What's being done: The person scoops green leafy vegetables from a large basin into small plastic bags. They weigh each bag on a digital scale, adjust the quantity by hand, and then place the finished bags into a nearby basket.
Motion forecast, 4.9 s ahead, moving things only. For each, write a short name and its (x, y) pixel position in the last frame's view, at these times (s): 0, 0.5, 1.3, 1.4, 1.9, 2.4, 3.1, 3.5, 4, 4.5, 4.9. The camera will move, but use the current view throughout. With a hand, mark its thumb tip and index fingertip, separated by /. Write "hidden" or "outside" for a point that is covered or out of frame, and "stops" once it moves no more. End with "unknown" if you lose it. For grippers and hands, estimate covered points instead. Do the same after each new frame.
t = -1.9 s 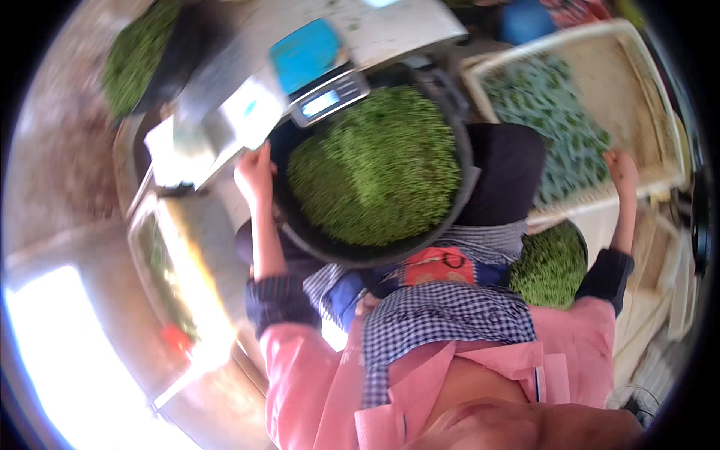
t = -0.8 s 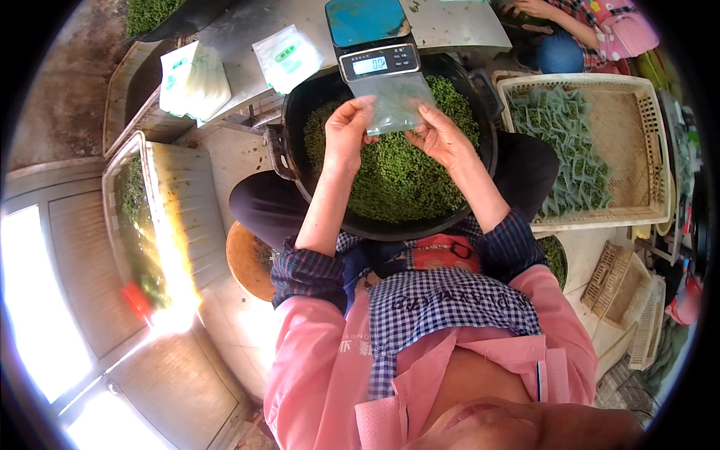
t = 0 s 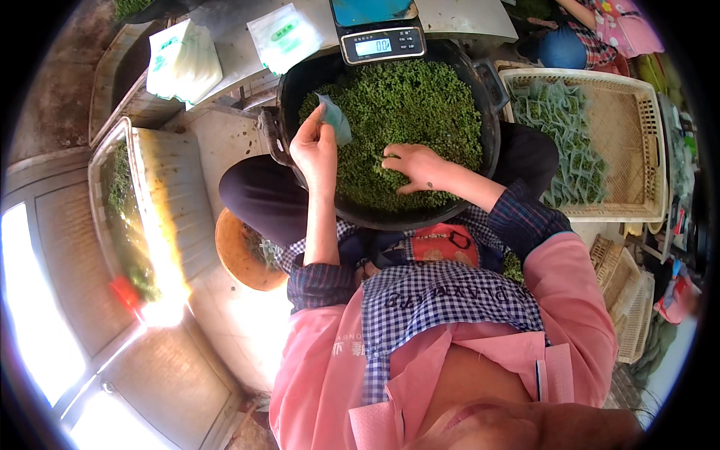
small clear plastic bag: (334, 119) (405, 116) (389, 116) (387, 116) (391, 114) (394, 118) (395, 137) (413, 123) (377, 6) stops
handful of green vegetable sprigs: (394, 171) (442, 105) (418, 114) (417, 114) (414, 118) hidden hidden hidden hidden hidden hidden
left hand: (324, 126)/(322, 106) (395, 124)/(396, 111) (401, 132)/(408, 115) (401, 135)/(408, 118) (397, 121)/(403, 115) (430, 151)/(441, 139) (430, 149)/(437, 138) (393, 116)/(402, 101) (376, 20)/(380, 6) (362, 73)/(363, 65) (381, 82)/(381, 73)
right hand: (397, 185)/(385, 159) (456, 91)/(427, 84) (416, 117)/(417, 94) (414, 122)/(417, 99) (424, 130)/(428, 97) (426, 134)/(424, 127) (416, 130)/(428, 132) (447, 105)/(454, 115) (421, 136)/(424, 129) (419, 104)/(417, 92) (387, 31)/(399, 20)

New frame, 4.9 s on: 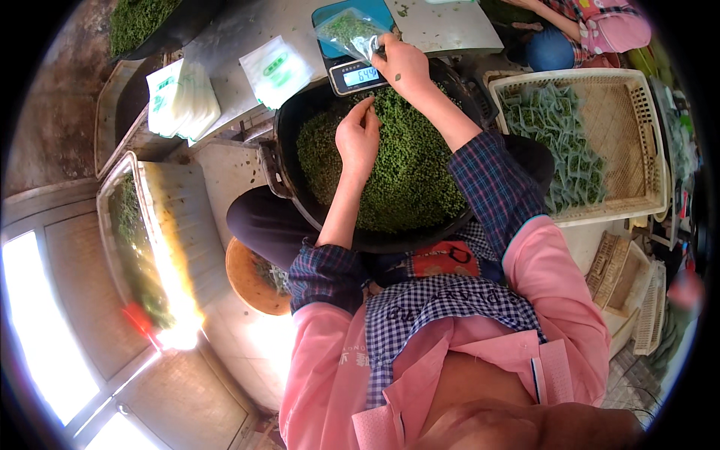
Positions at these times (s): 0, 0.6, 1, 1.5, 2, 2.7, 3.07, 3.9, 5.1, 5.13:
small clear plastic bag: (353, 34) (353, 35) (350, 30) (353, 34) (353, 34) (353, 34) (353, 34) (353, 34) (427, 120) (414, 125)
small clump of green sprigs: (378, 47) (388, 50) (393, 49) (409, 115) (396, 120) (398, 126) hidden hidden hidden hidden
left hand: (370, 110)/(370, 100) (384, 105)/(381, 87) (375, 65)/(370, 54) (406, 125)/(396, 104) (383, 122)/(383, 119) (383, 133)/(385, 128) (386, 150)/(388, 146) (389, 150)/(391, 145) (433, 146)/(420, 112) (429, 145)/(418, 113)
right hand: (371, 57)/(382, 44) (394, 51)/(400, 44) (403, 50)/(407, 48) (416, 114)/(416, 111) (410, 124)/(408, 116) (414, 117)/(412, 110) (392, 64)/(392, 59) (405, 88)/(402, 84) (454, 160)/(442, 123) (456, 155)/(443, 113)

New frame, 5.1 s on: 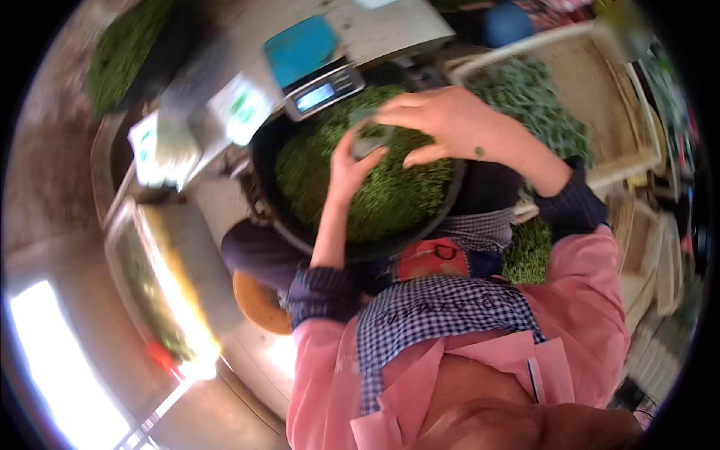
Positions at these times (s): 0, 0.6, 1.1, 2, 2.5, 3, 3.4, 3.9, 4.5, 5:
small clear plastic bag: (370, 134) (575, 147) hidden hidden hidden hidden hidden hidden hidden hidden
small clear plastic bag: (240, 109) (240, 109) (240, 109) (231, 111) (335, 135) (270, 184) (288, 188) (336, 159) (336, 161) (326, 176)
handful of green vegetable sprigs: hidden hidden hidden hidden hidden hidden (353, 233) (362, 150) (352, 160) (362, 160)
left hand: (388, 150)/(372, 121) (388, 161)/(377, 132) (257, 128)/(248, 130) (244, 124)/(245, 123) (317, 161)/(321, 143) (260, 200)/(255, 186) (282, 192)/(280, 182) (347, 173)/(344, 163) (345, 172)/(349, 165) (345, 178)/(346, 168)
right hand: (411, 154)/(387, 117) (588, 144)/(590, 138) (493, 104)/(494, 99) (348, 166)/(347, 160) (359, 117)/(353, 123) (329, 236)/(320, 220) (366, 240)/(347, 228) (374, 127)/(350, 131) (348, 141)/(345, 134) (358, 171)/(353, 148)

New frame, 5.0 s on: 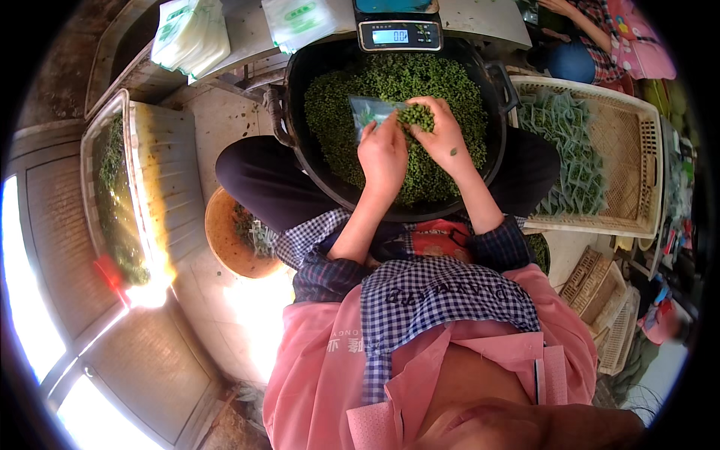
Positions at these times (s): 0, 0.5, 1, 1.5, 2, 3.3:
small clear plastic bag: (374, 116) (382, 107) (377, 104) (385, 104) (402, 113) outside
left hand: (394, 125)/(397, 116) (395, 116)/(396, 107) (392, 117)/(395, 108) (408, 135)/(421, 119) (388, 123)/(394, 107) (400, 31)/(397, 19)
right hand: (406, 125)/(411, 101) (417, 126)/(416, 111) (412, 122)/(423, 98) (409, 124)/(420, 123) (409, 126)/(417, 127) (424, 120)/(425, 122)

